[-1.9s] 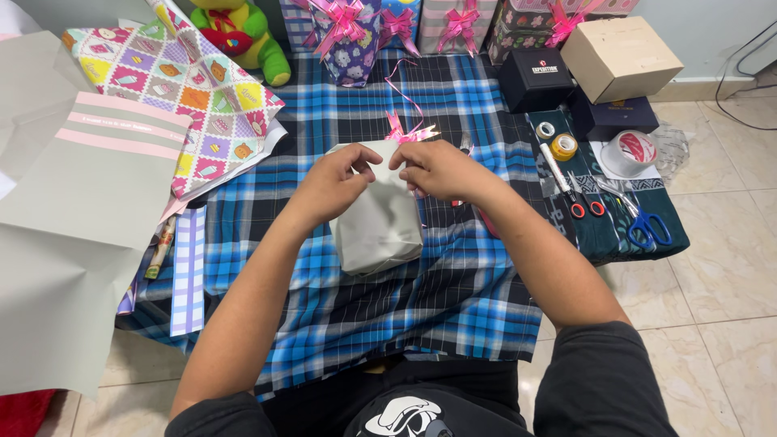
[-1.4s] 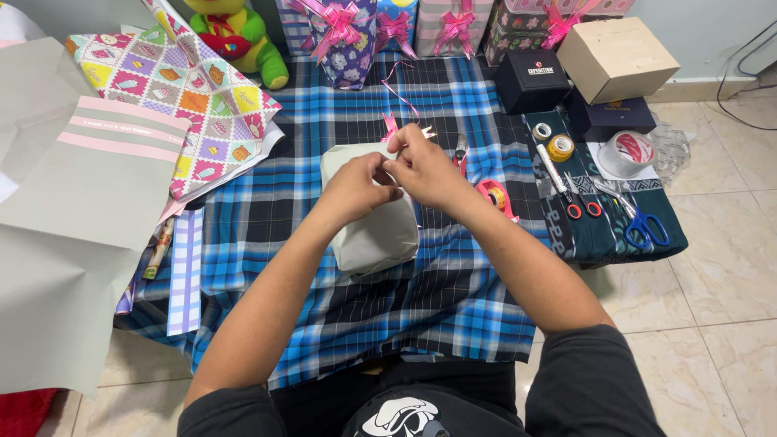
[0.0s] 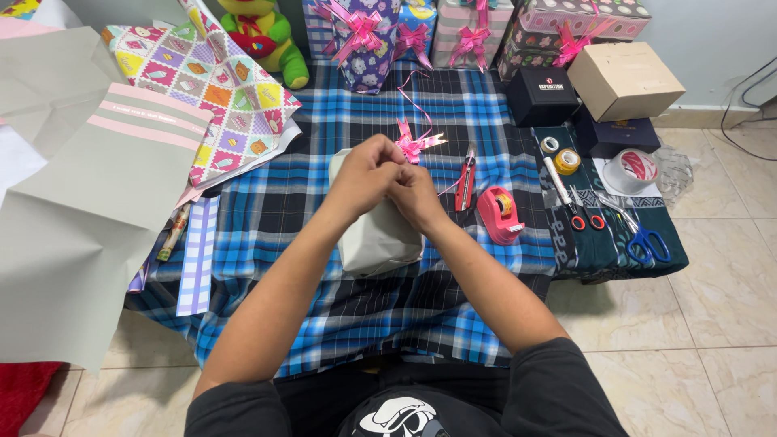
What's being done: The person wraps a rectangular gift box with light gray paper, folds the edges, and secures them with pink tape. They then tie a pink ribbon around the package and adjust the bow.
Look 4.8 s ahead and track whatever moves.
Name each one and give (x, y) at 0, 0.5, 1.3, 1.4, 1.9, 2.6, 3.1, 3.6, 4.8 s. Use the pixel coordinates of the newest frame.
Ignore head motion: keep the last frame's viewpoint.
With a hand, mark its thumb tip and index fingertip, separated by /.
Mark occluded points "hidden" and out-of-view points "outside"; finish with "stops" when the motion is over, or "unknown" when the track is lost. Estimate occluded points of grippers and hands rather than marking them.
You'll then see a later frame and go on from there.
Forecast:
gift box wrapped in light gray paper: (376, 211) (383, 209) (387, 209) stops
thin pink ribbon: (393, 172) (382, 173) (383, 185) (385, 188) (395, 188) (392, 191) (390, 192) (409, 192) (409, 191)
left hand: (395, 166)/(398, 161) (380, 173)/(374, 161) (366, 181)/(376, 166) (375, 185)/(383, 168) (386, 181)/(383, 179) (361, 197)/(358, 195) (355, 201)/(353, 202) (394, 187)/(393, 186) (396, 201)/(399, 201)
right hand: (381, 181)/(378, 185) (388, 175)/(387, 159) (398, 186)/(387, 177) (398, 189)/(387, 179) (407, 189)/(394, 180) (413, 186)/(408, 183) (418, 190)/(420, 192) (429, 188)/(429, 188) (430, 179)/(418, 183)

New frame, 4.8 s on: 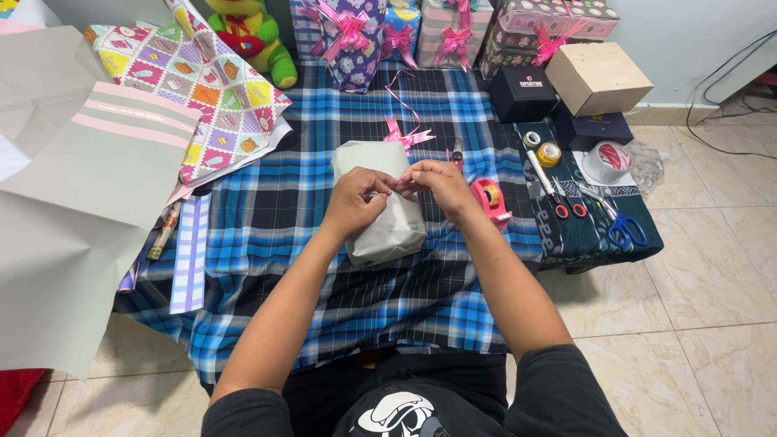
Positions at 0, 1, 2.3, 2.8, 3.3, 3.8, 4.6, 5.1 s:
right hand: (415, 174)/(404, 178) (396, 185)/(397, 186) (402, 178)/(398, 183) (409, 176)/(406, 184) (410, 181)/(403, 185) (402, 176)/(396, 185) (394, 188)/(389, 184) (394, 190)/(393, 188)

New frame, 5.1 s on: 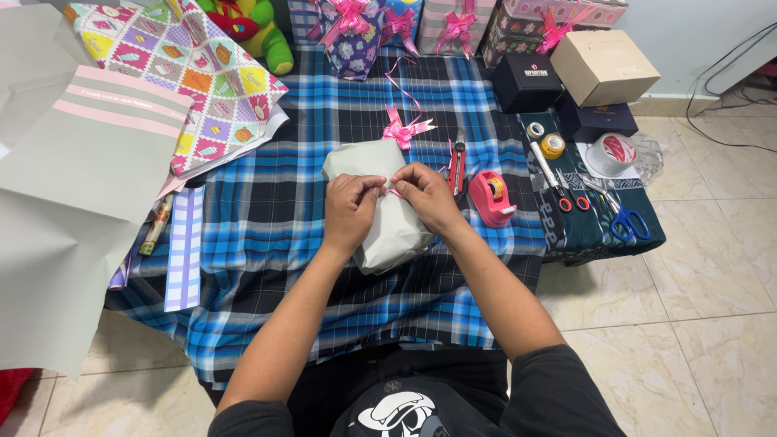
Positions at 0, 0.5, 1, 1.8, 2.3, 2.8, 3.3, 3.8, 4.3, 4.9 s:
left hand: (378, 187)/(384, 182) (382, 187)/(386, 180) (376, 186)/(380, 179) (378, 188)/(383, 182) (381, 188)/(376, 176) (386, 194)/(375, 146) (384, 194)/(369, 141) (383, 194)/(369, 141) (382, 192)/(366, 141) (382, 187)/(371, 170)
right hand: (395, 183)/(394, 181) (395, 180)/(389, 178) (407, 170)/(401, 173) (390, 183)/(385, 178) (392, 186)/(387, 184) (391, 183)/(397, 178) (394, 187)/(391, 185) (408, 194)/(398, 195) (417, 193)/(400, 200) (402, 200)/(401, 196)

